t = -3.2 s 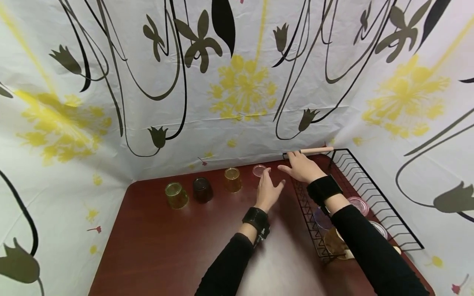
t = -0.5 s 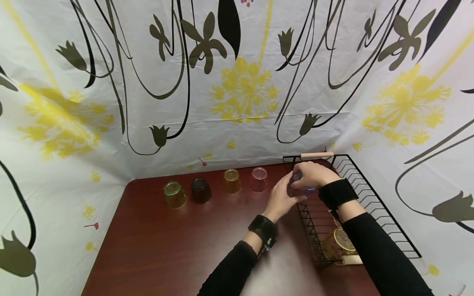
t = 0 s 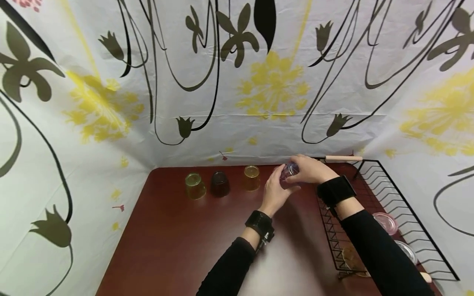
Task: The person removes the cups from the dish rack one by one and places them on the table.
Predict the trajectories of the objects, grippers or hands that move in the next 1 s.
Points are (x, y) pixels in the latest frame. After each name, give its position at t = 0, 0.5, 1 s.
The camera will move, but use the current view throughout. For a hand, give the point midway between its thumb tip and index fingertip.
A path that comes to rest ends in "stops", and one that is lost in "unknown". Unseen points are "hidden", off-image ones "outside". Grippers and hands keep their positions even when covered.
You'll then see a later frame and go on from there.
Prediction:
blue translucent cup: (289, 173) (252, 171) (213, 175)
left hand: (295, 176) (259, 172) (222, 175)
right hand: (291, 171) (253, 170) (214, 173)

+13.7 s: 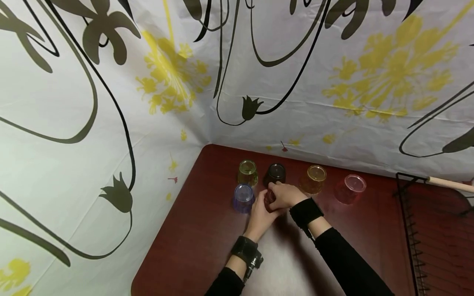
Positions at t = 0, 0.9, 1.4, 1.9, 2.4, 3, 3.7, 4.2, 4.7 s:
left hand: (280, 199) (278, 197) (288, 196) (305, 198) (325, 204) (364, 216) (399, 228) (417, 237) (425, 239)
right hand: (273, 201) (278, 199) (290, 196) (306, 199) (328, 206) (376, 214) (410, 225) (429, 235) (436, 240)

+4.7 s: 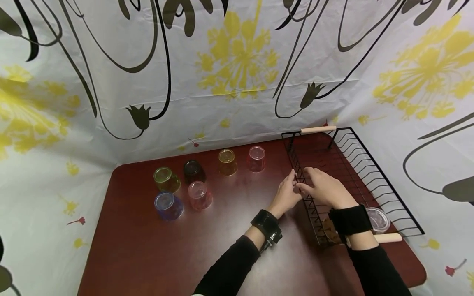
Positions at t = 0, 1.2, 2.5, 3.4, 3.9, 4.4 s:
amber translucent cup: (333, 229) (333, 229) (331, 221) (326, 208) (318, 200) (322, 198)
left hand: (302, 181) (302, 179) (302, 178) (300, 180) (314, 184) (336, 195)
right hand: (304, 178) (328, 195) (336, 222) (334, 204) (326, 199) (327, 194)

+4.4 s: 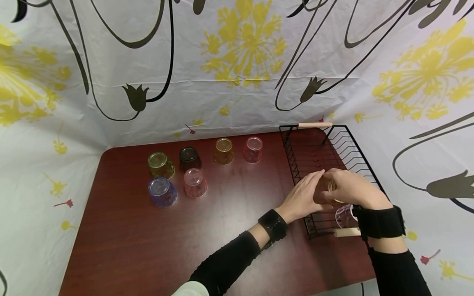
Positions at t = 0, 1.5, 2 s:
amber translucent cup: (326, 192) (310, 171) (295, 168)
left hand: (332, 189) (312, 173) (297, 168)
right hand: (325, 188) (312, 167) (297, 163)

